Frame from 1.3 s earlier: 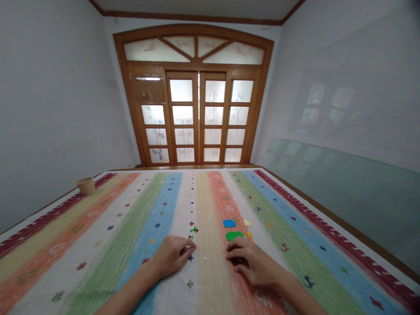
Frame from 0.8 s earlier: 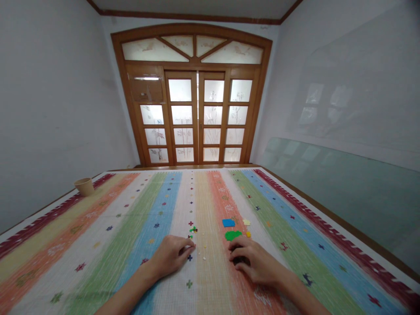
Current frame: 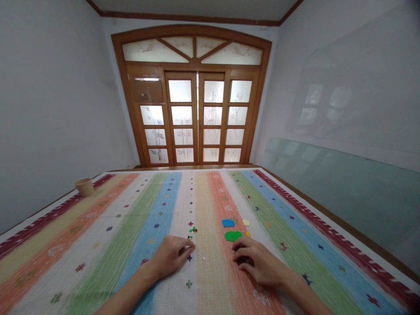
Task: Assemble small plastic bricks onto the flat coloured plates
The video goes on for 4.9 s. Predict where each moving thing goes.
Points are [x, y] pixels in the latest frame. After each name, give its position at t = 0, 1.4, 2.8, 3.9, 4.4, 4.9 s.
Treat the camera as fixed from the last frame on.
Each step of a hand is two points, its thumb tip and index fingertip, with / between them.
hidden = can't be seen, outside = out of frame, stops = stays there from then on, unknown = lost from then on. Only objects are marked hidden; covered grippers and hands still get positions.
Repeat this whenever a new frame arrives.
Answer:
small white brick: [204, 259] hidden hidden [203, 250] [203, 248] [209, 242]
left hand: [192, 249]/[194, 251] [180, 235]/[182, 236] [178, 228]/[178, 231] stops
right hand: [244, 266]/[235, 266] [208, 260]/[205, 262] [206, 261]/[201, 261] [204, 246]/[203, 252] [203, 246]/[204, 251] [207, 244]/[211, 252]

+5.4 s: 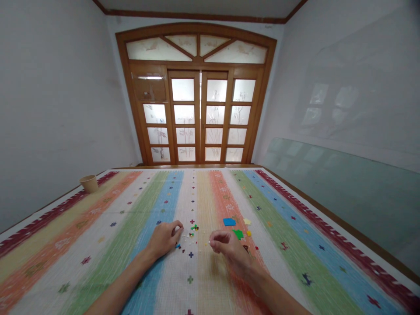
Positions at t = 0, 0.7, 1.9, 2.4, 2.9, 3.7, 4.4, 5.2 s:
small white brick: [210, 242] [234, 233] [233, 214] [228, 214] stops
right hand: [208, 245]/[211, 248] [233, 233]/[234, 237] [236, 213]/[233, 214] [231, 213]/[228, 213] [231, 211]/[229, 212] [228, 210]/[224, 210] [195, 234]/[191, 234] [189, 239]/[186, 235]

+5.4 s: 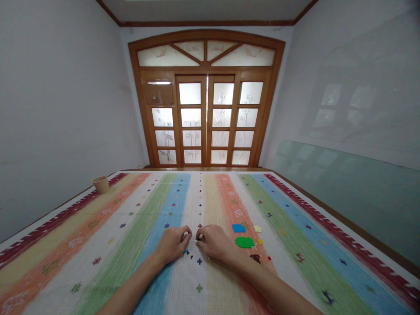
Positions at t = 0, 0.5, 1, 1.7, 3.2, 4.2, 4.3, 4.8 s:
small white brick: hidden [197, 242] [198, 236] [208, 231] [228, 226] [233, 227] [232, 227] [235, 209]
right hand: [197, 243]/[195, 239] [198, 242]/[195, 239] [199, 236]/[197, 234] [207, 235]/[207, 234] [230, 230]/[226, 227] [235, 232]/[233, 228] [235, 231]/[232, 228] [240, 212]/[237, 212]

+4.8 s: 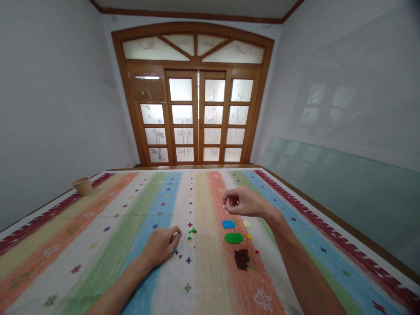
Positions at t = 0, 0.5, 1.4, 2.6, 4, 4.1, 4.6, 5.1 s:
small white brick: [224, 207] [227, 207] [229, 215] [229, 216] [229, 217] [229, 217] hidden hidden
right hand: [229, 209]/[226, 209] [230, 208]/[227, 209] [232, 217]/[230, 217] [231, 216]/[230, 217] [222, 209]/[220, 211] [219, 211]/[217, 212] [201, 233]/[193, 230] [200, 237]/[191, 235]

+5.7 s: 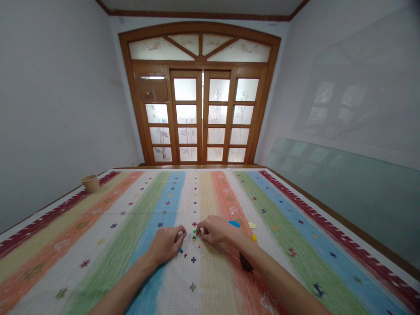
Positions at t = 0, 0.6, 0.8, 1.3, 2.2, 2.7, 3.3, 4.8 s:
small white brick: hidden hidden [198, 234] [200, 229] [207, 224] [213, 218] [209, 221] [228, 203]
right hand: [204, 236]/[196, 236] [202, 238]/[197, 236] [202, 238]/[198, 236] [202, 229]/[199, 228] [208, 228]/[206, 226] [214, 220]/[213, 221] [208, 225]/[208, 222] [229, 204]/[227, 206]

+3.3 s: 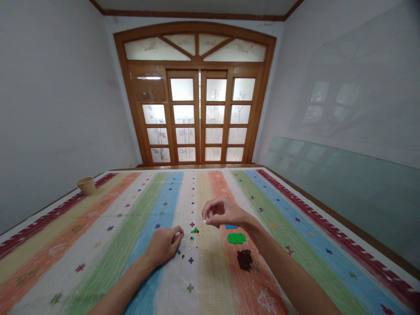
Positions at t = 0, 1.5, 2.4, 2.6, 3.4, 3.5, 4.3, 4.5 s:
small white brick: [204, 221] [225, 203] [231, 212] stops
right hand: [204, 225]/[204, 223] [227, 204]/[225, 205] [233, 213]/[232, 213] [233, 214]/[232, 213] [233, 212]/[231, 212] [233, 210]/[229, 211] [200, 237]/[195, 236] [198, 247]/[192, 245]

